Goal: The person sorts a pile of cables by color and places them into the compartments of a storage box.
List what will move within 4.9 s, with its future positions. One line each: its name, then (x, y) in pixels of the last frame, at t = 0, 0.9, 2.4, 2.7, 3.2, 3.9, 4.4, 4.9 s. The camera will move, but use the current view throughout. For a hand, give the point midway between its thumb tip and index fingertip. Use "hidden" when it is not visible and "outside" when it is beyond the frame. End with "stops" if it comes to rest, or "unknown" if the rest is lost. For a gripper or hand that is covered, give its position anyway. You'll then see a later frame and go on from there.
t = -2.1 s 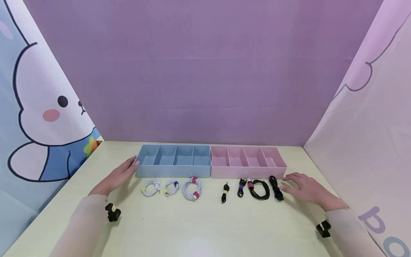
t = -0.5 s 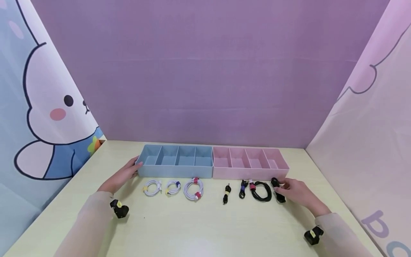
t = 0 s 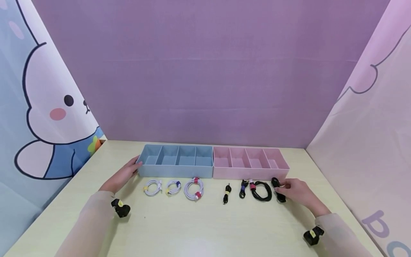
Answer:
black bundled cable: (279, 190) (279, 189) (271, 179) (265, 176) (259, 173) (249, 167) (241, 163) (236, 160)
right hand: (276, 188) (277, 188) (268, 177) (263, 175) (257, 172) (246, 166) (239, 162) (233, 160)

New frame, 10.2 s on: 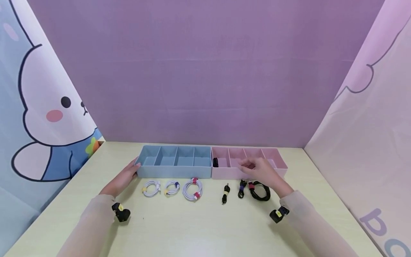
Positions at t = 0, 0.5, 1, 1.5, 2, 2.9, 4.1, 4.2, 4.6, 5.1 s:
right hand: (239, 167) (245, 172) (250, 177) (256, 179) (261, 180) (264, 185) stops

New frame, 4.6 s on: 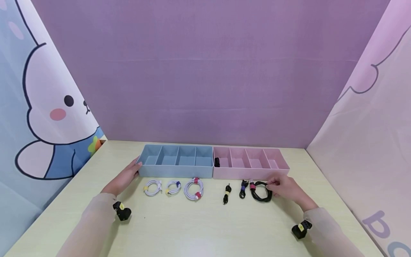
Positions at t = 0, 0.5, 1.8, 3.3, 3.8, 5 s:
black coiled cable with red tie: (261, 191) (260, 190) (254, 184) (243, 171) (240, 167) (230, 158)
right hand: (266, 186) (265, 185) (259, 178) (248, 166) (245, 163) (234, 153)

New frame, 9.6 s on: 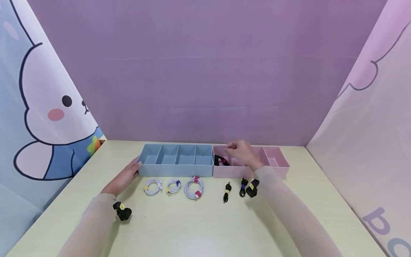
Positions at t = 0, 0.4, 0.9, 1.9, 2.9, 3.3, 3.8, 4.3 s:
right hand: (223, 149) (225, 151) (231, 157) (240, 172) (247, 185) (244, 187) (240, 190) (241, 191)

